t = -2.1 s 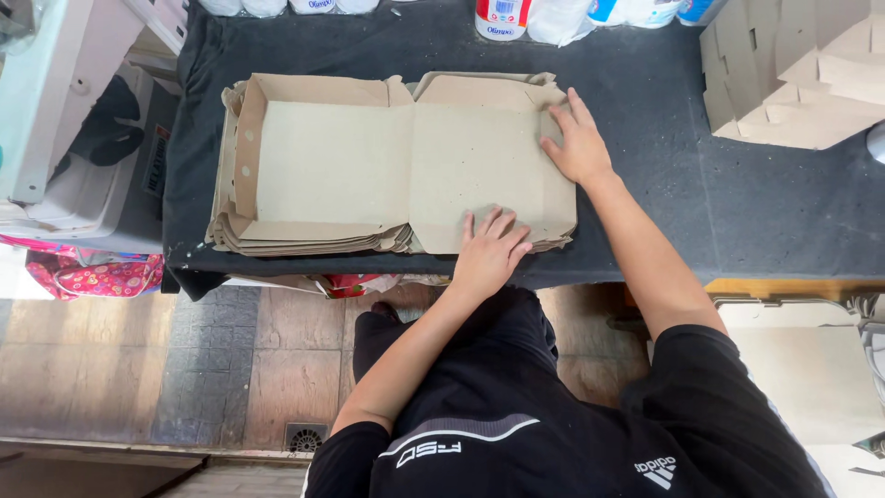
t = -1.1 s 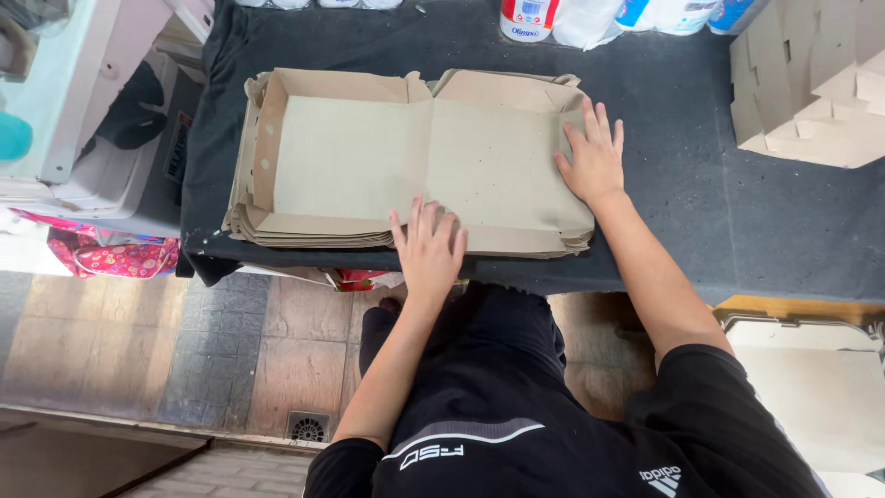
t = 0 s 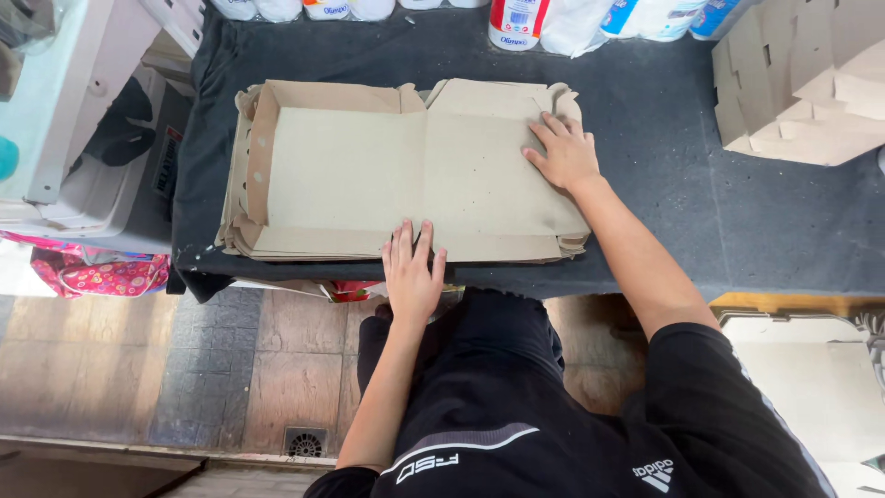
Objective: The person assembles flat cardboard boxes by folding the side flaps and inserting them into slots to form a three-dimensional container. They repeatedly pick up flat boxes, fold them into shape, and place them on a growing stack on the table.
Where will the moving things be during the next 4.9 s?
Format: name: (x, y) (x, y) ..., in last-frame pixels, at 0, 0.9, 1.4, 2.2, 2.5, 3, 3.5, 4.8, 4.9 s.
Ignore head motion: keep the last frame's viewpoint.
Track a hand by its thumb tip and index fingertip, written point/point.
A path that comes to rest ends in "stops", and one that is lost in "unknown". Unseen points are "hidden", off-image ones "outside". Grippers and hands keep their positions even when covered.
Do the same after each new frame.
brown cardboard clamshell box with grease specks: (857, 39) outside outside outside (788, 51) (503, 160) (488, 181) (509, 162) (511, 153)
left hand: (444, 252)/(428, 224) (550, 260)/(557, 248) (545, 260)/(551, 248) (530, 259)/(536, 247) (519, 256)/(522, 243) (497, 232)/(488, 188) (483, 215)/(489, 183) (523, 251)/(491, 221) (510, 250)/(477, 222)
right hand: (526, 151)/(531, 125) (827, 79)/(843, 34) outside (853, 90)/outside (760, 108)/(798, 91) (571, 201)/(598, 168) (557, 237)/(563, 184) (619, 195)/(614, 138) (614, 180)/(631, 124)

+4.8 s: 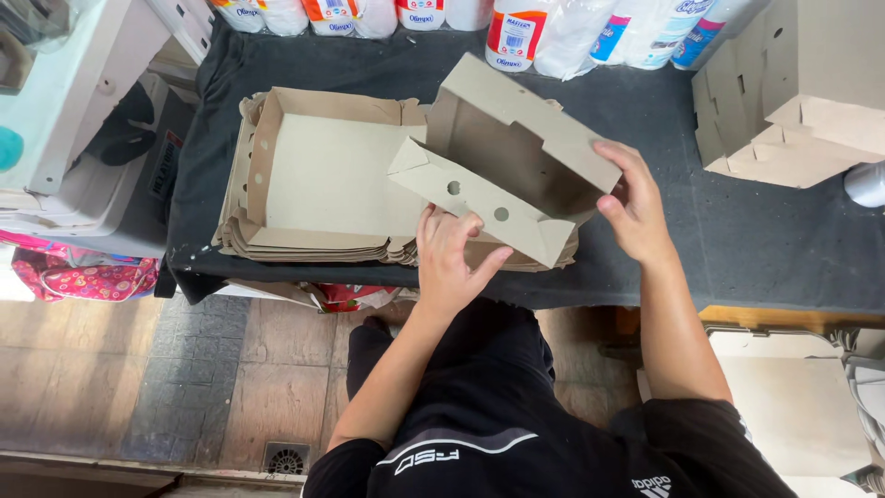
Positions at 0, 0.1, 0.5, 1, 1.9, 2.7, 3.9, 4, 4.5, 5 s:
brown cardboard clamshell box with grease specks: (501, 163) (502, 156) (522, 166) (470, 173) (459, 175) (435, 171) (422, 178) (422, 178) (423, 184) (422, 187)
left hand: (512, 251)/(482, 223) (499, 251)/(468, 223) (404, 225)/(397, 201) (417, 229)/(410, 221) (440, 233)/(441, 229) (544, 256)/(544, 251) (528, 267)/(525, 262) (527, 269)/(524, 264) (524, 287)/(525, 274) (522, 291)/(525, 276)
right hand: (602, 200)/(599, 148) (599, 186)/(614, 136) (707, 135)/(702, 122) (652, 187)/(643, 189) (625, 202)/(623, 197) (560, 251)/(576, 247) (564, 220)/(566, 202) (561, 193)/(564, 179) (537, 133)/(541, 123) (530, 134)/(525, 125)

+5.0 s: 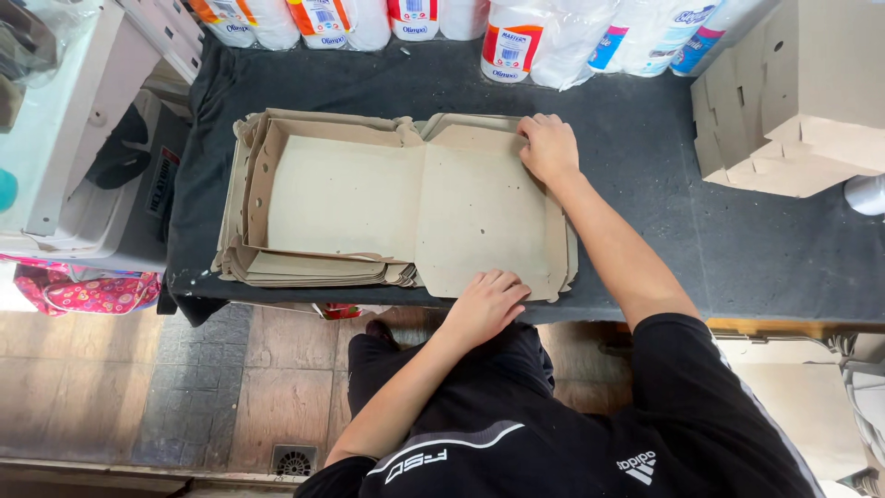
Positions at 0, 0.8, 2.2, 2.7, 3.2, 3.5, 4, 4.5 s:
brown cardboard clamshell box with grease specks: (420, 203) (418, 197) (412, 195) (402, 203) (405, 200) stops
left hand: (522, 309)/(525, 294) (499, 296)/(486, 264) (449, 300)/(445, 279) (422, 320)/(416, 302) (420, 330)/(416, 308) (421, 329)/(417, 307) (387, 311)/(383, 297) (293, 219)/(291, 208)
right hand: (528, 146)/(523, 137) (538, 135)/(546, 119) (280, 222)/(275, 215) (232, 219)/(252, 217) (247, 218)/(259, 209) (269, 223)/(274, 210) (258, 220)/(266, 206) (313, 205)/(308, 192)

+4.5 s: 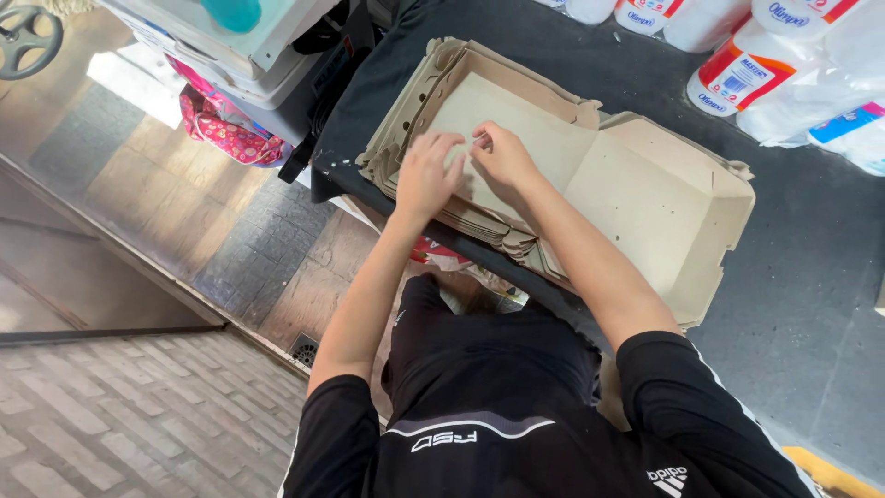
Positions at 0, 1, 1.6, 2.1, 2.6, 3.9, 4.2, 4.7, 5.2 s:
left hand: (461, 154)/(464, 143) (449, 77)/(456, 75) (469, 63)/(462, 68) (467, 72)/(473, 55) (464, 87)/(473, 66) (505, 215)/(488, 182) (549, 245)/(532, 211) (541, 243)/(526, 209) (599, 253)/(604, 236)
right hand: (472, 149)/(473, 136) (513, 162)/(510, 151) (511, 161)/(511, 150) (510, 162)/(510, 151) (512, 161)/(512, 150) (515, 164)/(513, 152) (513, 166)/(513, 152) (577, 202)/(573, 184) (843, 284)/(869, 271)

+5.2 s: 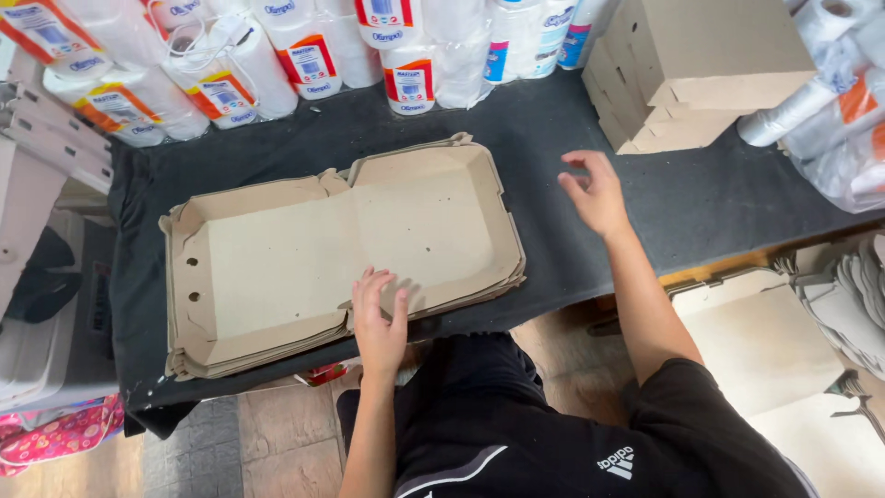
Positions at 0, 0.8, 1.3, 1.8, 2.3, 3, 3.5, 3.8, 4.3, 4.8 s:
brown cardboard clamshell box with lid hole: (719, 44) (739, 50) (706, 52) (605, 68) (427, 190) (414, 225) (434, 216) (441, 206) (439, 209) (392, 223)
left hand: (401, 291)/(394, 275) (509, 286)/(506, 271) (506, 288)/(504, 275) (490, 286)/(490, 271) (465, 289)/(426, 240) (455, 268)/(405, 222) (454, 265)/(424, 228) (429, 292)/(402, 257) (295, 298)/(302, 262) (360, 292)/(348, 283)
right hand: (562, 176)/(565, 158) (682, 104)/(668, 86) (665, 110)/(664, 90) (613, 160)/(639, 130) (504, 245)/(512, 206) (489, 265)/(489, 225) (521, 235)/(520, 206) (551, 190)/(560, 167) (596, 195)/(602, 187) (541, 236)/(552, 235)

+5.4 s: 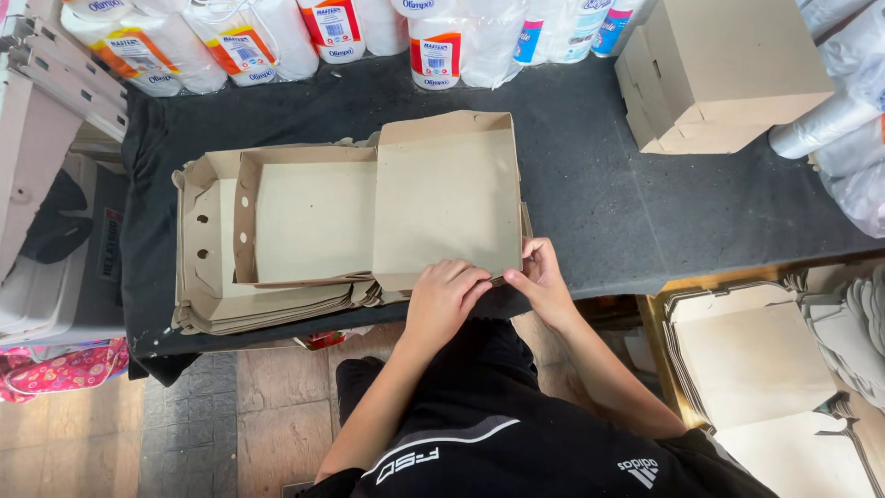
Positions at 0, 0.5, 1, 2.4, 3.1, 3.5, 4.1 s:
brown cardboard clamshell box with lid hole: (376, 214) (366, 216) (355, 221) (355, 223) (339, 225) (339, 221) (344, 216)
left hand: (490, 284)/(488, 278) (488, 277)/(476, 282) (487, 291)/(471, 282) (471, 298)/(471, 294) (411, 289)/(406, 278) (319, 285)/(316, 282) (326, 279)/(322, 283)
right hand: (507, 269)/(528, 258) (501, 273)/(517, 260) (508, 264)/(512, 250) (459, 156)/(461, 145) (355, 218)/(346, 205) (324, 283)/(316, 275) (323, 258)/(318, 246)

